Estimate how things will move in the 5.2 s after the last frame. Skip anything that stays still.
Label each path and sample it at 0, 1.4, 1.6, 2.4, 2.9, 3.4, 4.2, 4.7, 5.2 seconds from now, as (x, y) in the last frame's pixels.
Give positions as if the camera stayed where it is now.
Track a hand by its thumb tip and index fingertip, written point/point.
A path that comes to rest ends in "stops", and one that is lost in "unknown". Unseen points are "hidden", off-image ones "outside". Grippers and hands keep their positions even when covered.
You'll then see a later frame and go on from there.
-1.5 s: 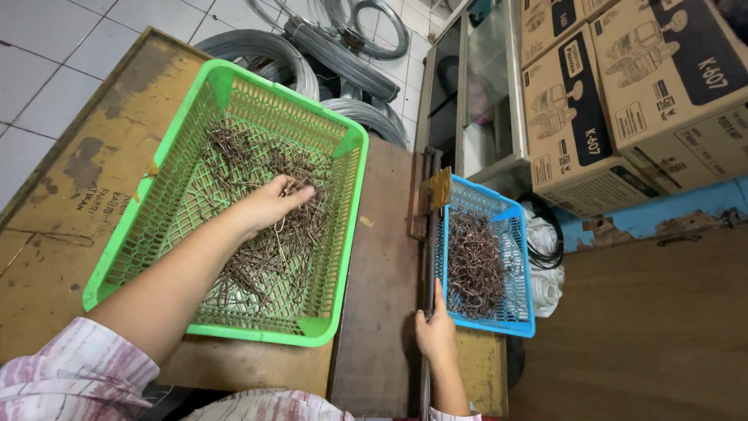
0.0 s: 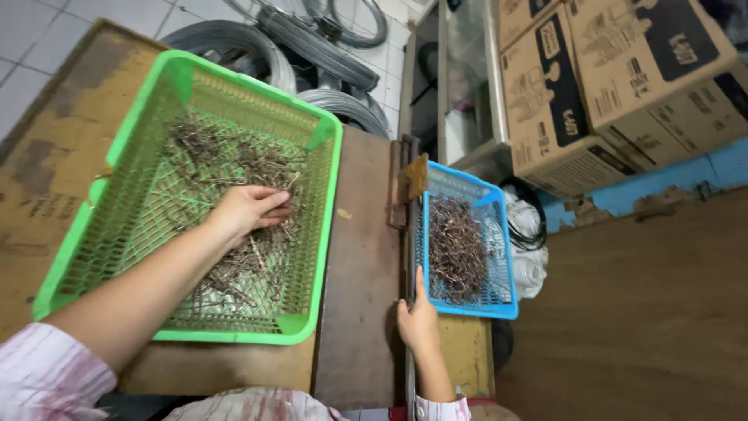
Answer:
long metal bender lever: (413, 275) (426, 258) (422, 262) (413, 263) (409, 263) (409, 265) (406, 275) (402, 271) (396, 272)
copper wire loop: (278, 199) (376, 192) (378, 191) (389, 191) (388, 191) (391, 192) (400, 192) stops
left hand: (287, 196)/(288, 196) (377, 198)/(377, 192) (377, 199)/(377, 189) (378, 194)/(381, 186) (380, 195)/(383, 186) (380, 199)/(382, 182) (445, 288)/(452, 257) (442, 290)/(451, 262) (438, 290)/(446, 266)
right hand: (404, 303)/(422, 265) (417, 297)/(432, 254) (413, 297)/(427, 256) (402, 299)/(417, 263) (400, 299)/(416, 263) (400, 302)/(416, 265) (386, 304)/(406, 290) (391, 304)/(405, 302) (389, 302)/(400, 305)

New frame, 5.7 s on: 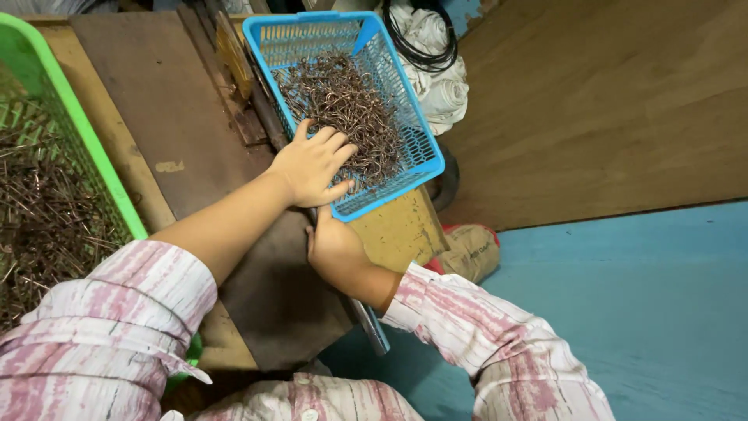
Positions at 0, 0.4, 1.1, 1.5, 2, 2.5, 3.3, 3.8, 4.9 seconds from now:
long metal bender lever: (302, 193) (304, 190) (302, 188) (321, 172) (305, 190) (302, 190) (304, 188) (313, 185) (322, 179)
copper wire loop: (240, 90) (235, 91) (228, 93) (252, 126) (264, 118) hidden hidden hidden hidden
left hand: (351, 186)/(350, 151) (295, 128)/(277, 112) (218, 98)/(210, 93) (240, 136)/(227, 133) (254, 151)/(246, 147) (167, 188)/(134, 179) (203, 199)/(111, 125) (143, 248)/(41, 191) (31, 178)/(34, 176)
right hand: (309, 226)/(320, 220) (310, 229)/(321, 220) (310, 237)/(309, 182) (321, 219)/(317, 144) (307, 238)/(314, 186) (305, 234)/(313, 185) (305, 231)/(313, 183) (312, 224)/(320, 177) (322, 208)/(327, 163)

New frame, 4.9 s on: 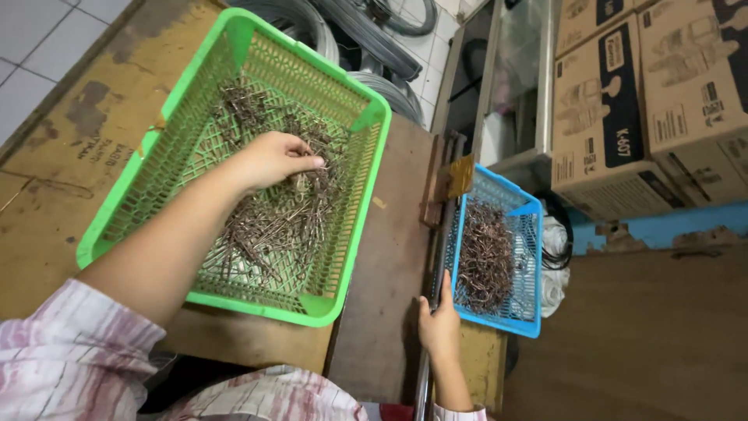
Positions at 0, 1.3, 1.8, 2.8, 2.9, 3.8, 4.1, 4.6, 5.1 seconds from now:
long metal bender lever: (437, 278) (436, 280) (436, 279) (437, 281) (437, 282) (444, 285) (469, 281) (474, 282) (455, 278)
copper wire loop: hidden hidden hidden (326, 161) (329, 156) (392, 200) (409, 192) (416, 192) (431, 197)
left hand: (322, 164)/(315, 163) (289, 181)/(293, 168) (285, 171)/(273, 183) (320, 177)/(320, 157) (315, 173)/(315, 153) (363, 197)/(373, 191) (389, 188)/(395, 186) (403, 191)/(410, 186) (414, 194)/(421, 190)
right hand: (423, 299)/(448, 271) (421, 301)/(445, 272) (421, 301)/(445, 272) (420, 303)/(446, 273) (419, 303)/(446, 273) (427, 311)/(460, 273) (452, 307)/(481, 260) (455, 310)/(484, 263) (437, 312)/(463, 272)

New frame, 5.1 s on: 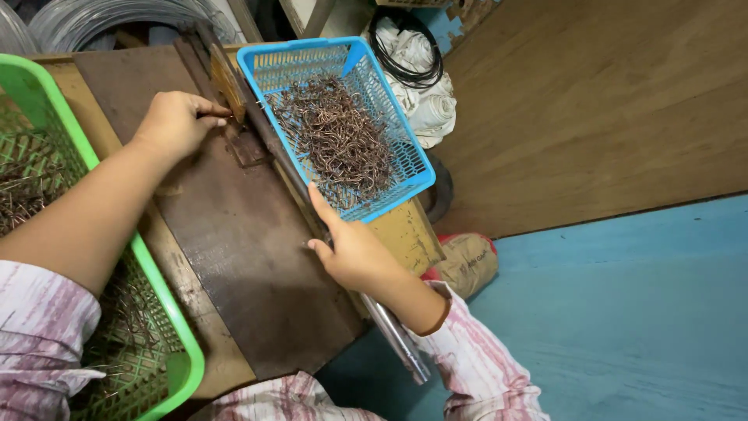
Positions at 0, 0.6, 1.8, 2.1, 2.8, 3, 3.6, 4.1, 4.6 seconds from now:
left hand: (221, 122)/(227, 111) (221, 121)/(227, 111) (354, 189)/(348, 156) (356, 193)/(345, 165) (352, 196)/(340, 175) (352, 195)/(340, 174) (348, 194)/(341, 170) (222, 117)/(213, 104) (214, 118)/(214, 114)
right hand: (312, 245)/(311, 183) (307, 249)/(303, 197) (307, 251)/(317, 215) (310, 245)/(321, 227) (311, 239)/(320, 231) (311, 239)/(320, 231) (308, 240)/(317, 226) (306, 242)/(305, 195) (313, 242)/(310, 187)

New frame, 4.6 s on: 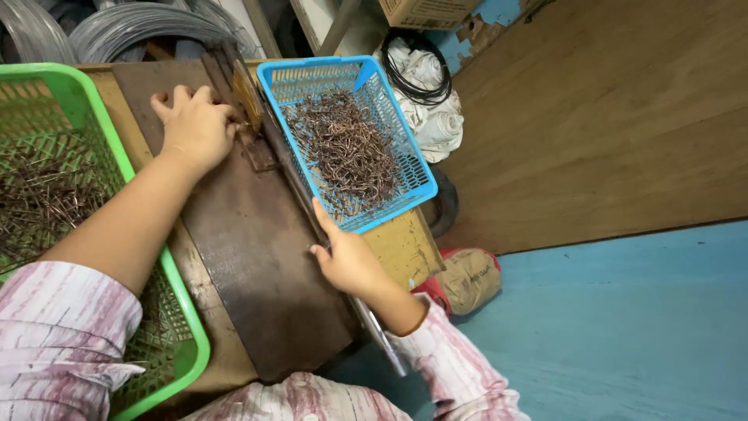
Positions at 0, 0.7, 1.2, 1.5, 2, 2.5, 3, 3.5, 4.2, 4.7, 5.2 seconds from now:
long metal bender lever: (307, 208) (325, 203) (305, 208) (303, 209) (301, 211) (301, 213) (300, 211) (305, 199) (310, 196) stops
copper wire loop: (243, 125) (265, 141) (274, 132) (262, 115) (260, 157) hidden hidden hidden hidden hidden hidden
left hand: (228, 129)/(229, 126) (245, 160)/(243, 155) (264, 158)/(261, 150) (256, 147)/(249, 138) (238, 173)/(232, 164) (273, 131)/(204, 68) (95, 209)/(90, 200) (102, 208)/(26, 197) (134, 238)/(89, 200) (99, 222)/(94, 210) (3, 173)/(15, 160)
right hand: (314, 252)/(315, 199) (324, 240)/(329, 178) (307, 255)/(314, 207) (304, 255)/(311, 208) (303, 254)/(310, 208) (302, 253)/(310, 208) (301, 250)/(309, 204) (308, 238)/(317, 193) stops

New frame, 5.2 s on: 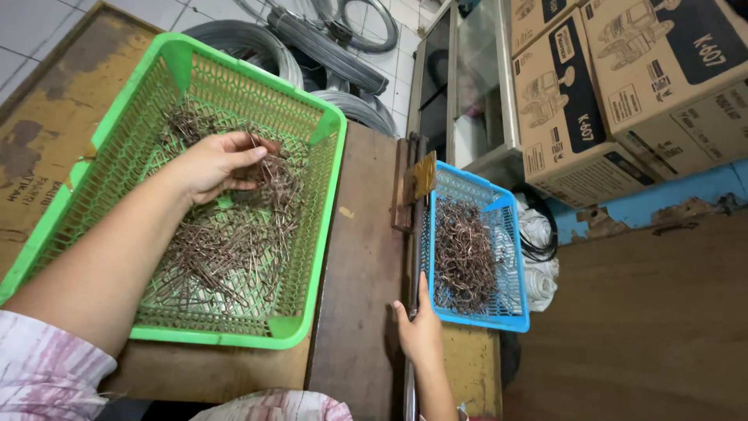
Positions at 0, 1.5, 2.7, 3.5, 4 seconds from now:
long metal bender lever: (414, 278) (413, 278) (431, 278) (418, 279) (415, 279)
copper wire loop: (257, 150) (287, 180) (387, 190) (401, 196) (403, 195)
left hand: (263, 151)/(272, 148) (280, 188)/(284, 170) (364, 193)/(364, 189) (383, 196)/(390, 190) (386, 197)/(393, 190)
right hand: (397, 304)/(424, 272) (399, 303)/(422, 270) (419, 311)/(434, 266) (403, 313)/(424, 275) (401, 314)/(423, 277)

